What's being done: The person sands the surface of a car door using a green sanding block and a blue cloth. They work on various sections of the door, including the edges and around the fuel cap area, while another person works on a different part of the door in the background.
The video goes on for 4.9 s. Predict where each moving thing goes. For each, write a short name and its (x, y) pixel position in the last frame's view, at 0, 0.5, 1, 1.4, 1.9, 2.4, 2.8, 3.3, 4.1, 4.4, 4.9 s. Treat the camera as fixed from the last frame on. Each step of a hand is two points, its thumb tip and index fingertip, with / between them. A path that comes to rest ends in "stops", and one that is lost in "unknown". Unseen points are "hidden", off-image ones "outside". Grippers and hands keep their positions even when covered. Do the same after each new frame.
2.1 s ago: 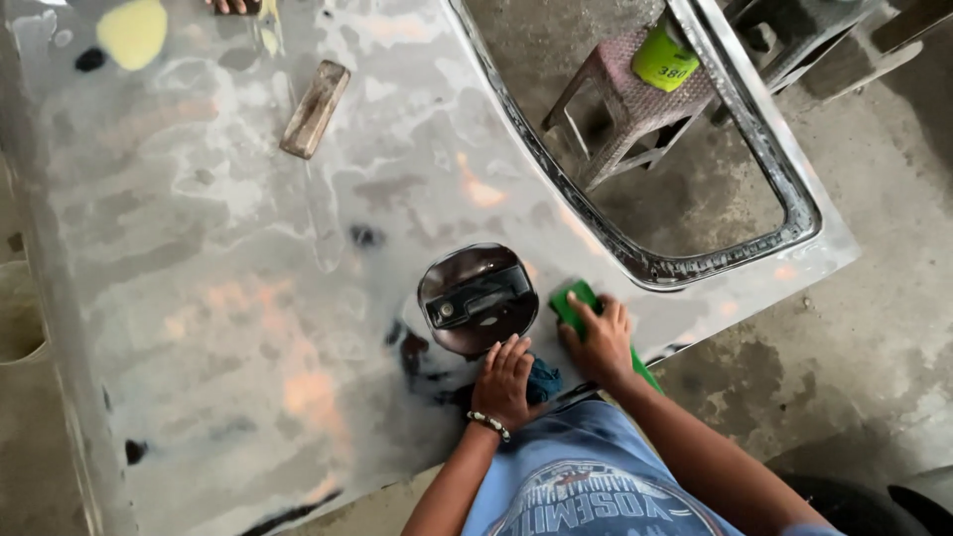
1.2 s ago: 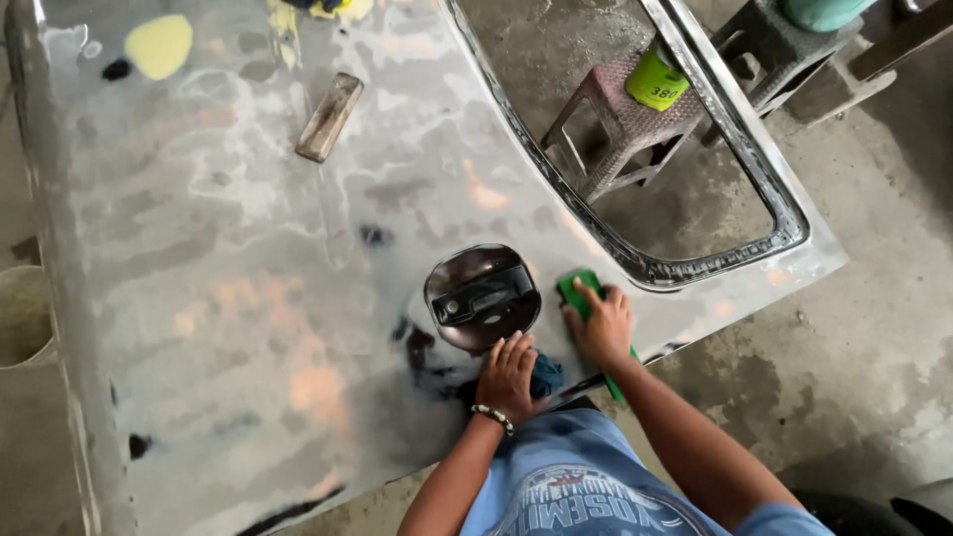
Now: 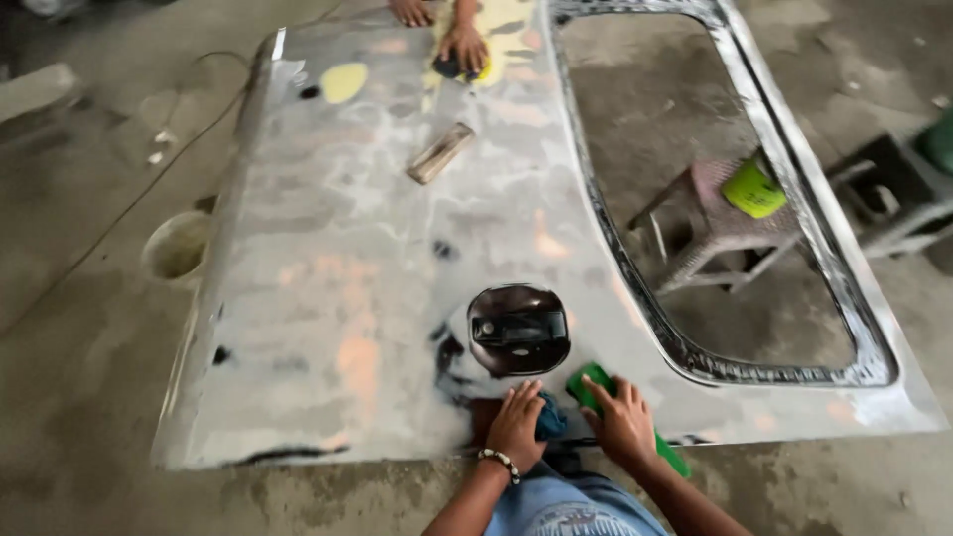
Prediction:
green sanding block: (627, 421) (615, 417) (594, 422) (525, 428) (483, 415) (485, 397) (480, 394) (455, 407) (449, 399) (455, 385) (485, 386)
blue cloth: (546, 417) (545, 427) (511, 427) (433, 415) (384, 399) stops
left hand: (542, 438)/(542, 398) (543, 442)/(533, 404) (514, 453)/(502, 415) (434, 433)/(429, 395) (393, 413)/(377, 381) stops
right hand: (584, 413)/(583, 374) (571, 413)/(565, 379) (548, 412)/(548, 377) (473, 422)/(479, 393) (440, 414)/(427, 384) (431, 389)/(442, 363) (431, 403)/(428, 367) (418, 403)/(425, 363) (414, 397)/(417, 358) (416, 391)/(417, 351) (446, 392)/(446, 348)

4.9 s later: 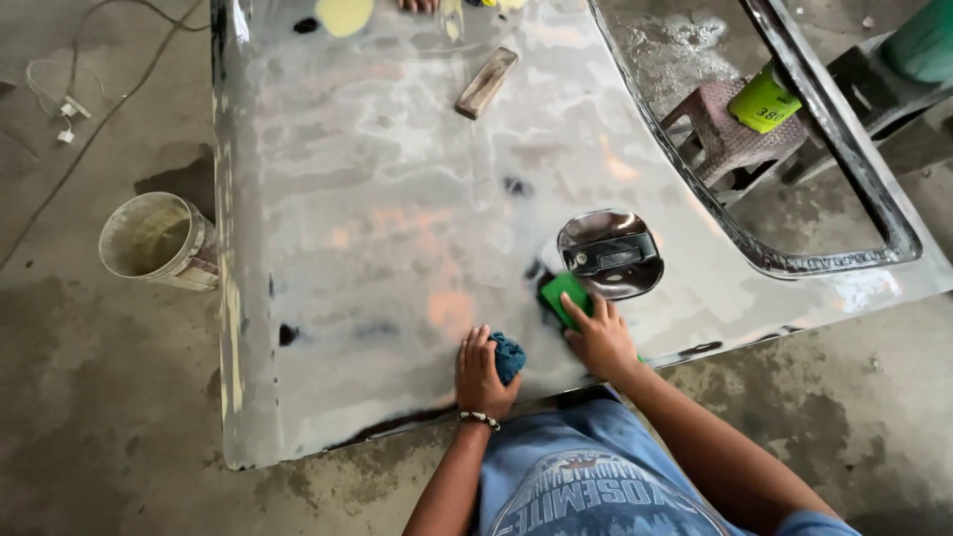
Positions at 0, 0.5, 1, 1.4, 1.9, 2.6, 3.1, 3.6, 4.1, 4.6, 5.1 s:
green sanding block: (591, 331) (624, 342) (655, 324) (661, 328) (648, 334) (606, 327) stops
blue cloth: (505, 357) (532, 348) (543, 250) (555, 277) (548, 329) (531, 331) (532, 336) (543, 328) (617, 289) (692, 250) (694, 233)
left hand: (515, 370)/(495, 339) (561, 358)/(528, 312) (556, 242)/(538, 213) (568, 280)/(556, 249) (561, 333)/(539, 293) (542, 334)/(518, 296) (541, 337)/(521, 298) (549, 330)/(539, 292) (630, 293)/(629, 286) (565, 226)/(548, 214) (730, 236)/(703, 210)
right hand: (570, 341)/(561, 297) (599, 361)/(589, 316) (624, 348)/(618, 304) (623, 349)/(617, 306) (610, 352)/(603, 309) (652, 295)/(641, 262) (624, 313)/(604, 275) (608, 306)/(593, 274) (609, 310)/(603, 302) (640, 288)/(632, 277) (637, 298)/(630, 294)

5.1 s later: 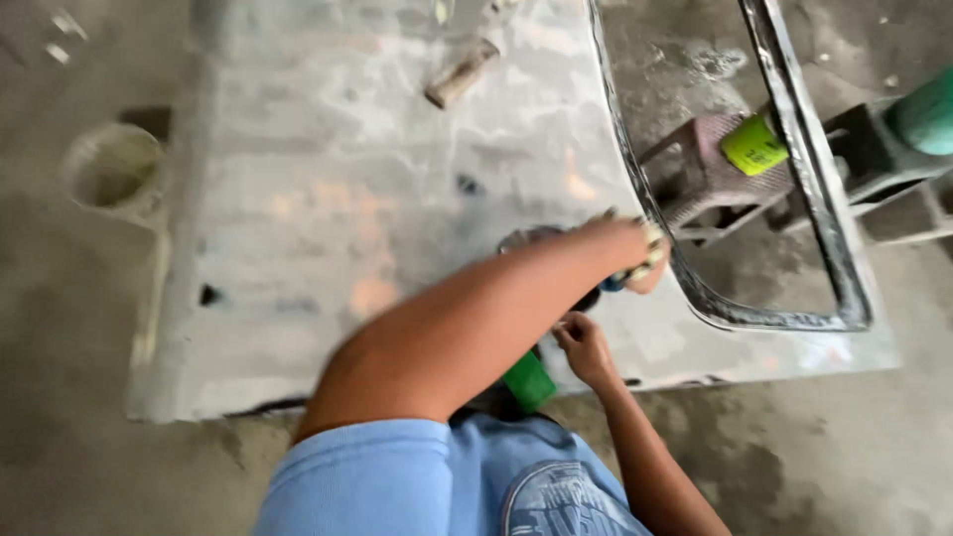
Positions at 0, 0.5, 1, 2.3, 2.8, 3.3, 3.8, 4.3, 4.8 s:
green sanding block: (509, 359) (509, 359) (509, 359) (444, 354) (428, 341) (426, 339) (441, 334) (447, 343) (449, 340)
blue cloth: (614, 280) (541, 313) (544, 313) (475, 329) (474, 262) (489, 260) (492, 257) (557, 249) (501, 259)
left hand: (645, 291)/(628, 257) (542, 324)/(533, 306) (502, 325)/(487, 307) (465, 340)/(455, 294) (458, 326)/(445, 282) (454, 324)/(441, 283) (463, 321)/(447, 280) stops
right hand: (556, 331)/(552, 324) (543, 330)/(537, 315) (573, 319)/(595, 294) (492, 343)/(486, 325) (464, 285)/(465, 270) (493, 276)/(494, 268) (476, 288)/(471, 273) (539, 261)/(544, 253) (488, 280)/(479, 274)

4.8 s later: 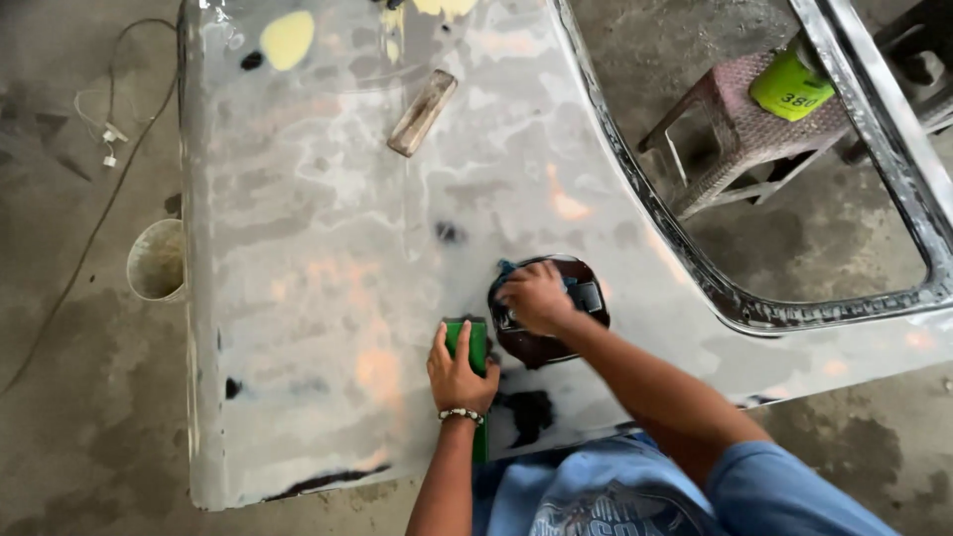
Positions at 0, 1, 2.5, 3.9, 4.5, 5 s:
blue cloth: (518, 278) (523, 279) (532, 270) (550, 264) (593, 254) (580, 312)
right hand: (508, 305)/(498, 299) (499, 309)/(489, 300) (496, 301)/(496, 298) (521, 303)/(520, 300) (564, 271)/(561, 263) (535, 348)/(532, 323)

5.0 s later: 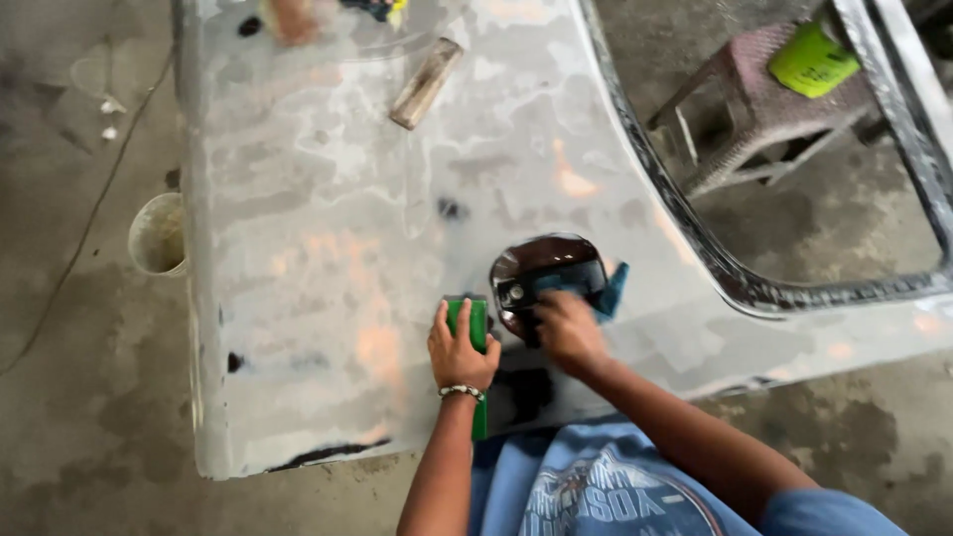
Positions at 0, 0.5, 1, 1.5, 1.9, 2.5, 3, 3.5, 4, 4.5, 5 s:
green sanding block: (468, 369) (465, 376) (464, 378) (465, 376) (464, 378) (461, 382) (468, 369) (536, 336) (533, 328) (563, 316) (554, 330)
blue cloth: (587, 293) (579, 304) (588, 306) (604, 275) (525, 303) (502, 375) (505, 376) (507, 377) (454, 351) stops
left hand: (490, 339)/(467, 301) (490, 341)/(467, 305) (489, 343)/(467, 305) (489, 344)/(466, 308) (487, 343)/(463, 307) (488, 351)/(462, 310) (476, 311)/(439, 284) (503, 395)/(503, 359) (450, 362)/(430, 336) stops
right hand: (540, 328)/(537, 303) (538, 329)/(531, 300) (536, 330)/(529, 293) (586, 292)/(590, 262) (511, 341)/(494, 313) (508, 358)/(508, 332) (464, 388)/(482, 331) (518, 350)/(557, 296) (519, 365)/(545, 318) (542, 329)/(560, 297) (535, 348)/(553, 311)

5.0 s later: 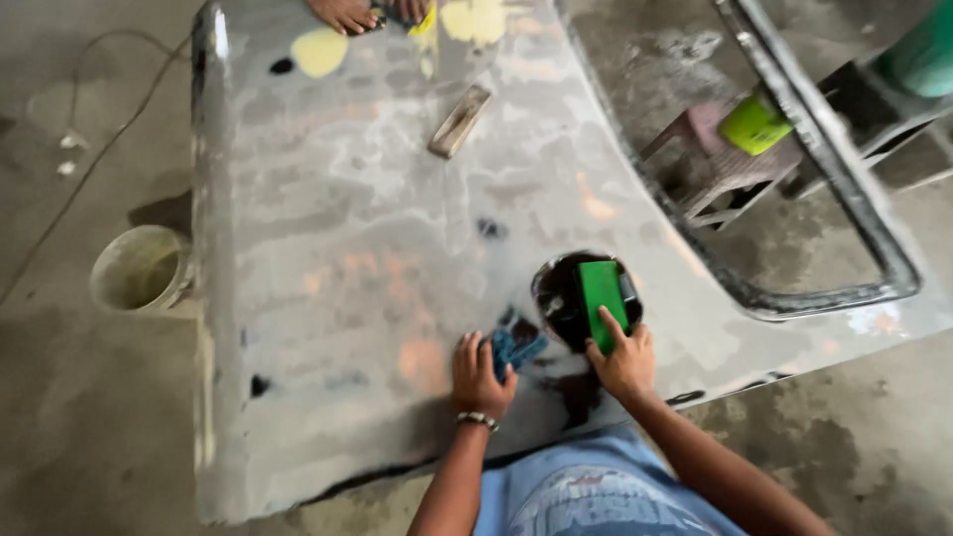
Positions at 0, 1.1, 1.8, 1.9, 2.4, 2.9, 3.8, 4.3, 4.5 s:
green sanding block: (608, 325) (610, 335) (581, 339) (584, 342) (581, 322) (608, 322) (574, 291) (624, 311) (618, 301)
right hand: (590, 343)/(604, 308) (602, 361)/(608, 320) (573, 371)/(576, 330) (574, 371)/(576, 332) (566, 345)/(575, 308) (595, 342)/(606, 308) (578, 318)/(571, 283) (608, 336)/(621, 298) (599, 321)/(619, 287)

